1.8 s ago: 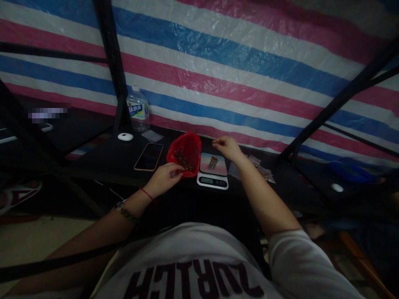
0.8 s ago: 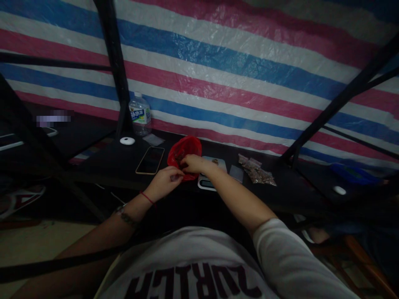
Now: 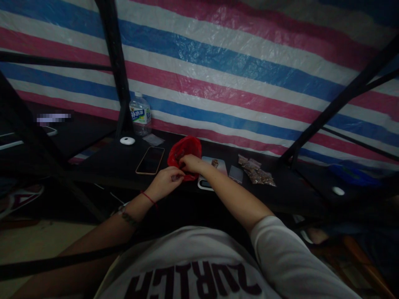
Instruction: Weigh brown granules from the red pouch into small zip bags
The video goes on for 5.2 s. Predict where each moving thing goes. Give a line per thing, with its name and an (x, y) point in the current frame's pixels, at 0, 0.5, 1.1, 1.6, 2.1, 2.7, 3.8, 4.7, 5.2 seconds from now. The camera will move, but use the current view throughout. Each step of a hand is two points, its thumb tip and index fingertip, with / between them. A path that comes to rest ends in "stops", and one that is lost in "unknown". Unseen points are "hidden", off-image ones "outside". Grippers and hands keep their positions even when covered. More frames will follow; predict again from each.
small clear zip bag: (175, 177) (175, 177) (176, 178) (176, 178) (177, 178) (199, 169) (187, 144) (175, 141) (176, 141)
left hand: (183, 177)/(185, 178) (183, 177)/(185, 177) (183, 177)/(185, 177) (184, 178)/(185, 178) (184, 178)/(186, 177) (204, 174)/(203, 149) (194, 149)/(190, 141) (182, 143)/(178, 140) (182, 143)/(178, 139)
right hand: (184, 170)/(180, 169) (184, 168)/(180, 168) (209, 154)/(205, 153) (216, 160)/(214, 158) (221, 155)/(218, 154) (215, 170)/(206, 170) (200, 143)/(194, 142) (183, 169)/(179, 169) (187, 164)/(184, 164)

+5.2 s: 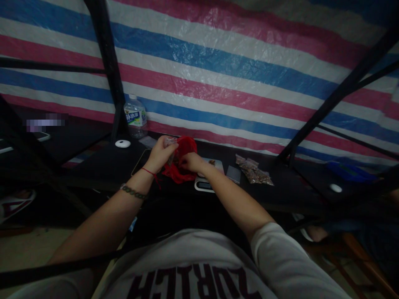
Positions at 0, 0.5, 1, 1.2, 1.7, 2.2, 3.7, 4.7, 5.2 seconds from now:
right hand: (183, 166)/(180, 166) (213, 157)/(210, 157) (216, 163)/(213, 162) (218, 163)/(214, 162) (218, 162)/(214, 162) (218, 161)/(214, 161) (217, 159)/(213, 159) (212, 160)/(209, 159) (204, 158)/(201, 157)

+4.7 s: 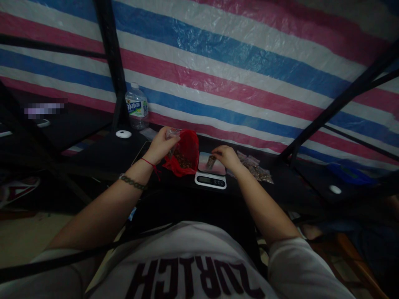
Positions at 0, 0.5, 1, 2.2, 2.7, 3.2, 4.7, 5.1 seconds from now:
small clear zip bag: (173, 134) (174, 134) (179, 140) (199, 156) (198, 153) (195, 167) (215, 167) (218, 170)
small clear measuring cup: (211, 162) (210, 162) (211, 162) (208, 153) (209, 150) (211, 161) hidden hidden
left hand: (179, 138)/(175, 132) (180, 139)/(177, 133) (187, 144)/(182, 135) (206, 162)/(203, 155) (206, 158)/(203, 150) (200, 153)/(208, 152) (219, 177)/(217, 167) (215, 163)/(212, 162)
right hand: (213, 154)/(211, 154) (206, 152)/(202, 151) (217, 144)/(212, 141) (207, 158)/(204, 150) (212, 157)/(209, 141) (213, 166)/(212, 153) (227, 163)/(226, 163) (227, 163)/(226, 163)

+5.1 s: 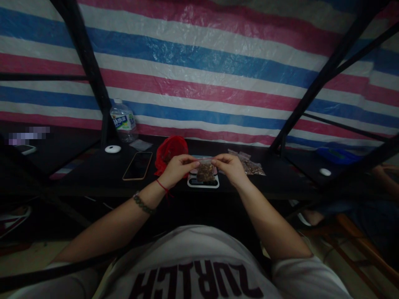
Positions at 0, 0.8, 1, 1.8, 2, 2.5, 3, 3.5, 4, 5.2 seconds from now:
red plastic pouch: (171, 154) (171, 154) (171, 154) (171, 154) (171, 154) (171, 154) (171, 154) (171, 154) (171, 154) (166, 164)
small clear zip bag: (205, 170) (201, 171) (203, 172) (202, 176) (203, 177) (203, 171) (221, 150) (254, 152) (236, 156) hidden
left hand: (200, 164)/(199, 163) (198, 164)/(197, 164) (199, 165)/(198, 165) (202, 169)/(201, 169) (202, 171)/(202, 171) (198, 164)/(197, 164) (193, 156)/(192, 152) (186, 157)/(184, 158) (171, 172)/(174, 174) (167, 173)/(165, 173)
right hand: (211, 162)/(212, 162) (208, 165)/(209, 164) (207, 164)/(208, 164) (205, 169)/(205, 170) (204, 171)/(204, 172) (210, 164)/(211, 165) (223, 152)/(226, 148) (255, 147)/(257, 150) (228, 157)/(228, 152) (171, 172)/(167, 172)

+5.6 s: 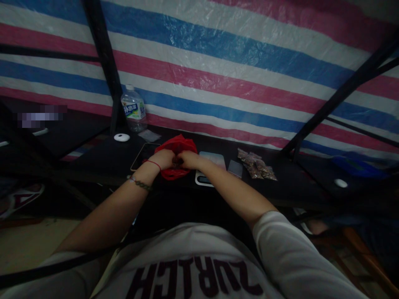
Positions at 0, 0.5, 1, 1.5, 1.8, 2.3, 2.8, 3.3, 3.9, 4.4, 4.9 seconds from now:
red plastic pouch: (177, 158) (177, 156) (180, 157) (184, 152) (183, 156) stops
small clear measuring cup: hidden hidden hidden hidden hidden (210, 162) (174, 145) (178, 146) (173, 148) stops
left hand: (179, 166)/(174, 166) (171, 152)/(174, 151) (169, 160)/(168, 160) (173, 153)/(176, 150) (171, 158)/(172, 157) (183, 143)/(186, 140) (182, 149)/(178, 139) (184, 150)/(181, 140) (180, 152)/(175, 143) (178, 152)/(175, 144) (177, 151)/(174, 143)
right hand: (180, 166)/(176, 165) (187, 150)/(182, 149) (190, 139)/(186, 137) (199, 135)/(192, 132) (195, 139)/(192, 129) (211, 158)/(209, 156) (188, 155)/(182, 153) (182, 166)/(178, 165) stops

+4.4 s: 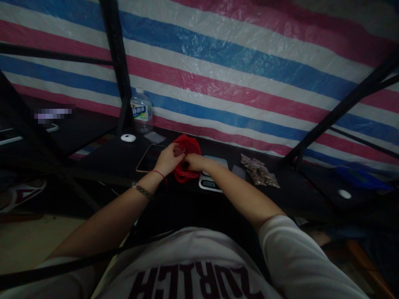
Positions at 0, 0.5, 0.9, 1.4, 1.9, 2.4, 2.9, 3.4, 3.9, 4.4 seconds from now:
left hand: (184, 155)/(181, 146) (182, 154)/(180, 146) (183, 161)/(183, 155) (189, 162)/(186, 156) (184, 161)/(182, 155) (181, 164)/(181, 159) stops
right hand: (186, 168)/(183, 168) (186, 166)/(182, 166) (192, 157)/(186, 155) (186, 157)/(184, 152) (191, 151)/(186, 152) (192, 170)/(184, 167) (188, 168)/(183, 167) (188, 168)/(184, 167) (189, 167)/(185, 168) (189, 158)/(185, 157)

